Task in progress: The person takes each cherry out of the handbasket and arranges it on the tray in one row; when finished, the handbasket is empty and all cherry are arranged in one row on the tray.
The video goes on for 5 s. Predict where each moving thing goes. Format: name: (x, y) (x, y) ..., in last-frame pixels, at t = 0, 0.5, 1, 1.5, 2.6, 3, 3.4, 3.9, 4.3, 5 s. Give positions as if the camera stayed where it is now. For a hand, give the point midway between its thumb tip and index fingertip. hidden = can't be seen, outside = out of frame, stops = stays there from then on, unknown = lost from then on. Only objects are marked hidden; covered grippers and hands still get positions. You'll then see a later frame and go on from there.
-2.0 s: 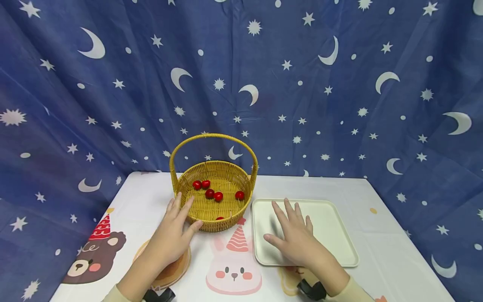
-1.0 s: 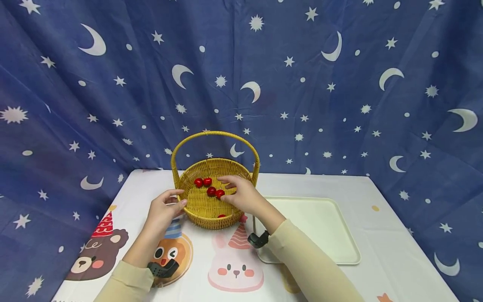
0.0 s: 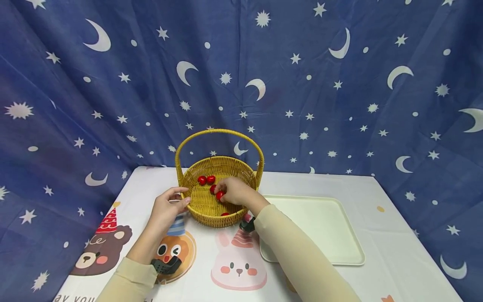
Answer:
red cherry: (220, 196) (223, 189) (255, 201) (270, 207) (266, 209) stops
right hand: (218, 198) (219, 192) (250, 203) (267, 209) (264, 202) (234, 188) (215, 175) (214, 180) (210, 180) (208, 187)

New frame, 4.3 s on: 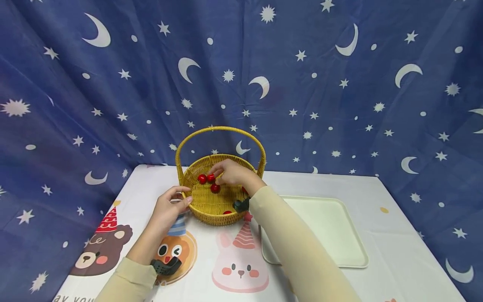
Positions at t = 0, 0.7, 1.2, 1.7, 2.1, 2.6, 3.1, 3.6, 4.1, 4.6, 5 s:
dark red cherry: (215, 188) (211, 185) (221, 179) (270, 202) (284, 206) (282, 209) (282, 210) hidden hidden hidden hidden
red cherry: (247, 191) (247, 191) (247, 191) (247, 191) (247, 191) (247, 191) (247, 191) (247, 191) (238, 195) (230, 200) (223, 203)
right hand: (212, 179) (210, 187) (219, 182) (267, 204) (280, 208) (279, 210) (280, 211) (269, 205) (228, 184) (227, 190) (223, 204)

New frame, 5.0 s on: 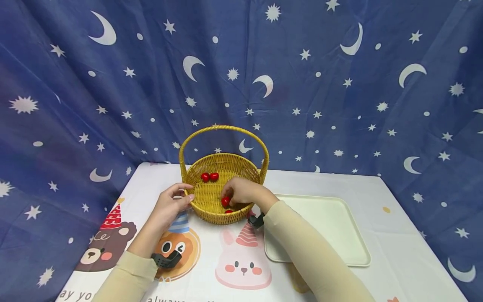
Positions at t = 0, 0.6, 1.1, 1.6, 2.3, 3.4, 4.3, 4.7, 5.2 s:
red cherry: (226, 201) (221, 199) (255, 197) (295, 204) (298, 209) hidden (299, 210) stops
right hand: (226, 202) (220, 201) (252, 199) (293, 206) (296, 210) (243, 186) (212, 173) (215, 184) (215, 174)

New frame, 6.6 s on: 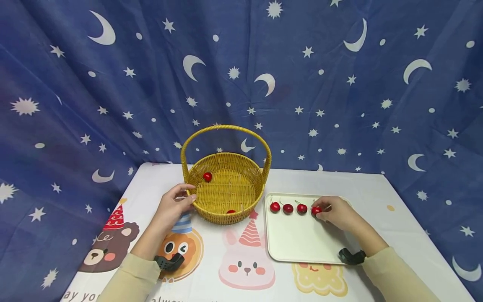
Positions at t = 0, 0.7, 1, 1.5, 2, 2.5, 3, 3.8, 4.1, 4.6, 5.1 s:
red cherry: (208, 177) (208, 177) (208, 177) (208, 177) (208, 177) (213, 184) (215, 170) (303, 195) (328, 205) (330, 211) (332, 214)
right hand: (312, 213) (314, 201) (285, 198) (224, 175) (205, 176) (211, 187) (212, 173) (299, 197) (324, 206) (326, 212) (320, 198)

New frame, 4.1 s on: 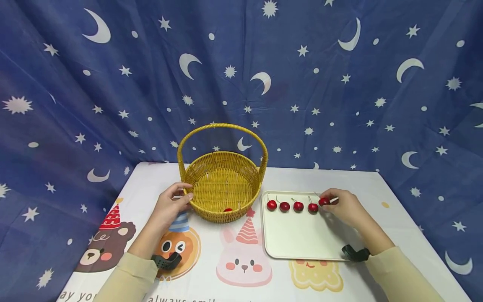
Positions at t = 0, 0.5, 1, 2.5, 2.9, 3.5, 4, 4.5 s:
red cherry: (324, 202) (326, 208) stops
red cherry: (228, 210) (228, 210) (228, 210) (221, 205) (235, 188) (318, 197) (340, 208) (340, 210)
right hand: (320, 203) (322, 210) (316, 196) (221, 206) (234, 191) (314, 200) (336, 209) (335, 211)

